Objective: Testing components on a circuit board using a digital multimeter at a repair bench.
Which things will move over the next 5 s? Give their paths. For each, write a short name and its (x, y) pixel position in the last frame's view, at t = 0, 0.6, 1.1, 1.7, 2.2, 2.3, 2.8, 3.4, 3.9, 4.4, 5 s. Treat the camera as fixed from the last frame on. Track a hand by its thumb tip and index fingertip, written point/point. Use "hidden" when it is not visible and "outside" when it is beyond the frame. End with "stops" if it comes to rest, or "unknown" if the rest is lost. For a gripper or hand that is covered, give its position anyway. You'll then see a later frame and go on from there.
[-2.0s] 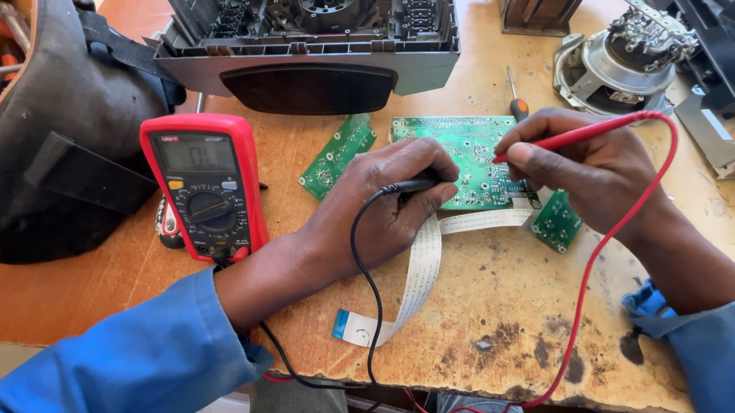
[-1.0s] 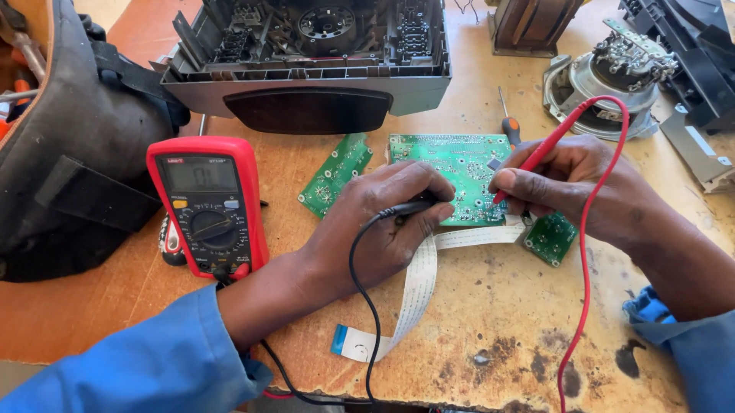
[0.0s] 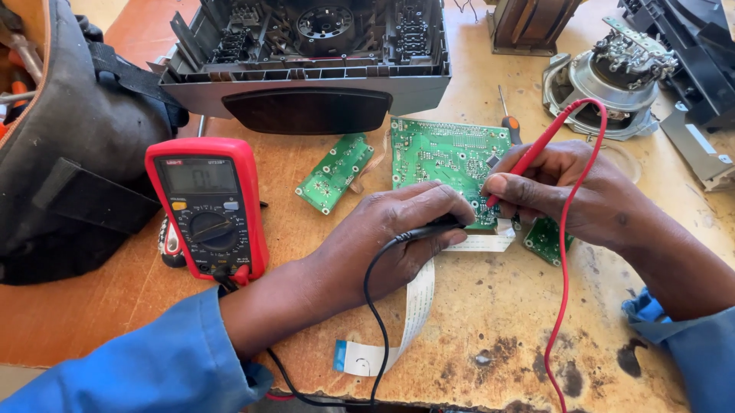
red multimeter probe: (532, 155) (531, 153) (540, 151) (529, 177) (526, 177) (524, 178) (528, 180) (521, 180) (520, 181) (524, 182) (526, 148)
black multimeter probe: (430, 231) (407, 195) (405, 191) (408, 187) (409, 183) (410, 185) (412, 190) (412, 186) (411, 187) stops
left hand: (464, 234)/(466, 224) (442, 193)/(442, 187) (439, 190)/(446, 179) (440, 187)/(443, 170) (435, 184)/(441, 168) (437, 186)/(443, 169) (441, 189)/(444, 173) (440, 186)/(444, 171) (439, 188)/(444, 174) stops
right hand: (489, 185)/(487, 198) (488, 185)/(488, 200) (496, 165)/(482, 164) (488, 179)/(472, 164) (485, 182)/(471, 166) (485, 181)/(472, 165) (484, 187)/(470, 167) (482, 184)/(468, 167) (481, 185)/(466, 169) (483, 186)/(466, 170) (499, 153)/(491, 137)

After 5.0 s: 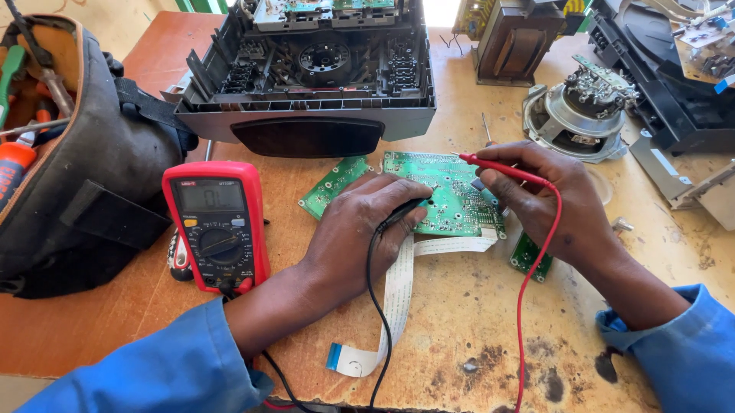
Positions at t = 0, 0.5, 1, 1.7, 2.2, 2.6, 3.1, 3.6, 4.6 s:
red multimeter probe: (505, 171) (506, 171) (507, 173) (505, 175) (504, 176) (502, 177) (508, 178) (508, 191) (506, 196)
left hand: (428, 209)/(431, 197) (425, 209)/(431, 198) (426, 210)/(431, 197) (424, 210)/(430, 197) (426, 210)/(431, 197) (424, 211)/(430, 196) (414, 203)/(420, 191) (423, 210)/(429, 196) (424, 210)/(428, 198)
right hand: (481, 176)/(474, 161) (485, 176)/(477, 159) (482, 176)/(477, 162) (481, 180)/(474, 164) (479, 181)/(474, 165) (478, 182)/(476, 164) (477, 182)/(473, 171) (471, 193)/(470, 187) (469, 197)/(469, 190)

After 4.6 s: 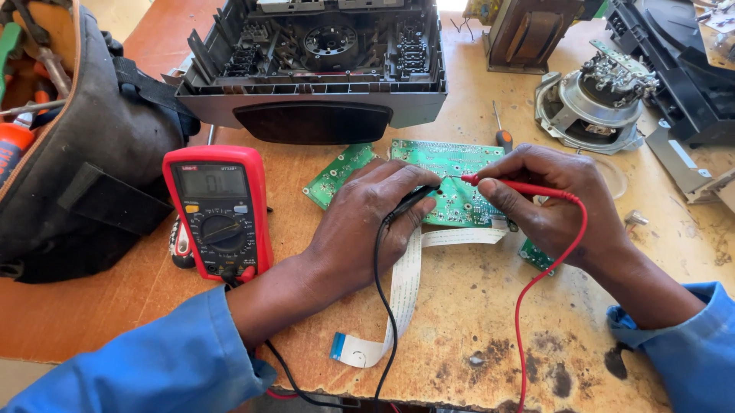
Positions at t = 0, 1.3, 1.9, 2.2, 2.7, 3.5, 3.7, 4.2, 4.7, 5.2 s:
red multimeter probe: (519, 187) (515, 183) (516, 181) (515, 180) (516, 182) (514, 183) (514, 183) (510, 182) (508, 174) (506, 180)
black multimeter probe: (411, 200) (413, 203) (413, 202) (415, 203) (416, 203) (416, 204) (415, 205) (401, 186) (390, 184) (376, 181)
left hand: (435, 200)/(439, 188) (438, 204)/(440, 191) (436, 202)/(442, 188) (439, 203)/(445, 186) (440, 203)/(446, 186) (442, 205)/(447, 187) (441, 205)/(447, 188) (424, 182)/(429, 165) (405, 184)/(410, 172) (394, 184)/(397, 176)
right hand: (481, 187)/(480, 180) (479, 184)/(478, 176) (480, 182)/(477, 174) (479, 183)/(476, 174) (479, 184)/(476, 174) (477, 186)/(474, 173) (478, 186)/(476, 175) (477, 186)/(473, 169) (481, 183)/(471, 162) (476, 189)/(466, 173)

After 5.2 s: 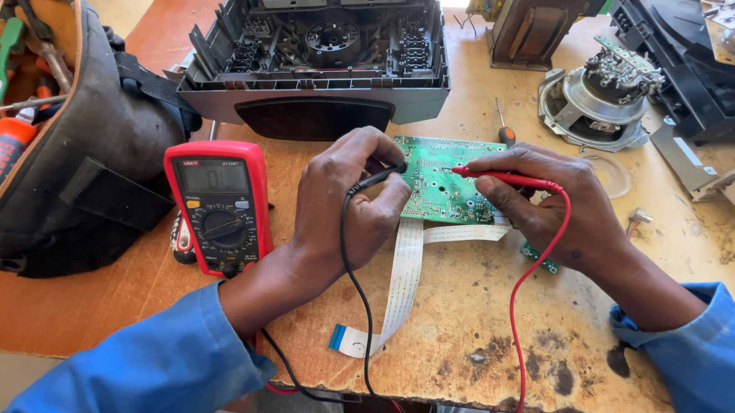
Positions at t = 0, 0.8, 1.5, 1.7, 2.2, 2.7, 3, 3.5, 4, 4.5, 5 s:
red multimeter probe: (508, 178) (500, 168) (492, 162) (468, 166) (471, 169) (533, 156) (546, 148) (565, 157) (562, 160) (557, 166) (552, 170)
black multimeter probe: (377, 178) (386, 176) (387, 175) (386, 176) (388, 178) (415, 189) (431, 211) (438, 207) stops
small green circuit board: (541, 255) (541, 255) (541, 255) (582, 193) (578, 198) (549, 247) stops
left hand: (394, 181)/(398, 173) (397, 175)/(398, 160) (398, 173)/(400, 158) (399, 173)/(401, 157) (400, 175)/(399, 161) (442, 190)/(439, 180) (462, 220)/(458, 207) (460, 221)/(473, 189) (460, 216)/(472, 190) stops
right hand: (477, 187)/(467, 170) (484, 178)/(475, 154) (483, 173)/(478, 155) (468, 179)/(455, 155) (469, 183)/(454, 160) (515, 143)/(520, 154) (520, 138)/(518, 139) (551, 117)/(531, 157) (528, 136)/(513, 176) (512, 139)/(498, 177) (512, 147)/(493, 176)

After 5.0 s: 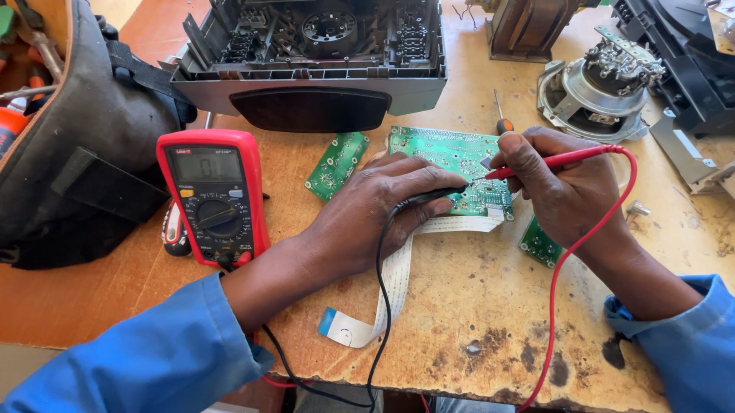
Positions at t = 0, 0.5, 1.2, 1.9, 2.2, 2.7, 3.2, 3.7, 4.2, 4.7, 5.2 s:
red multimeter probe: (549, 162) (548, 164) (546, 172) (543, 173) (543, 176) (546, 174) (570, 145) (549, 143) (540, 126) (527, 109) (536, 143)
black multimeter probe: (432, 196) (431, 195) (430, 197) (430, 196) (430, 196) (432, 196) (434, 163) (439, 133) (443, 144) (436, 141) (436, 143)
left hand: (452, 204)/(468, 186) (450, 204)/(466, 185) (449, 205)/(465, 186) (449, 207)/(466, 184) (449, 204)/(465, 185) (450, 205)/(466, 185) (459, 169)/(470, 159) (464, 136)/(473, 123) (465, 143)/(467, 129) (456, 139)/(457, 126) (461, 137)/(462, 125)
right hand: (509, 138)/(490, 168) (503, 142)/(491, 171) (498, 148)/(497, 181) (495, 151)/(493, 178) (494, 152)/(496, 185) (496, 149)/(496, 187) (525, 117)/(516, 140) (500, 145)/(497, 123) (495, 119)/(491, 116) (486, 100)/(485, 90) (486, 121)/(487, 139)

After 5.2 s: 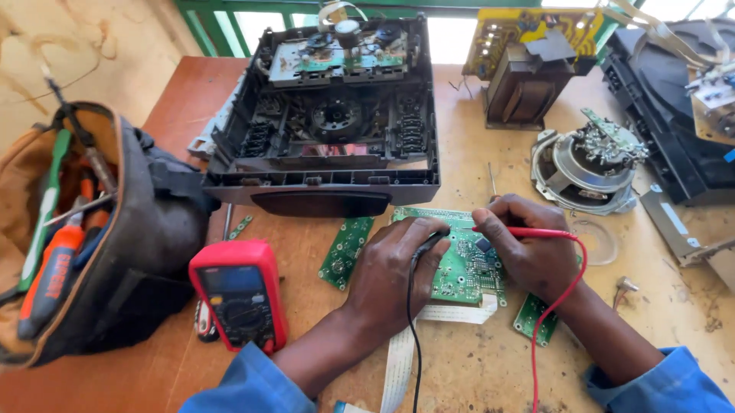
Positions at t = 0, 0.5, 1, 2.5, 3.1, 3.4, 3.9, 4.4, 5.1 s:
red multimeter probe: (523, 232) (541, 228) (532, 234) (527, 230) (527, 230) (526, 230) (521, 230) (540, 227) (533, 230)
black multimeter probe: (428, 243) (421, 243) (425, 242) (430, 257) stops
left hand: (450, 241)/(452, 226) (445, 238)/(448, 230) (447, 238)/(447, 232) (453, 249)/(449, 238) stops
right hand: (476, 210)/(478, 224) (500, 192)/(494, 226) (486, 201)/(493, 233) (485, 207)/(485, 223) (480, 209)/(480, 220) (481, 209)/(479, 220) (479, 213)/(478, 218) (495, 195)/(496, 226) (493, 200)/(491, 227)

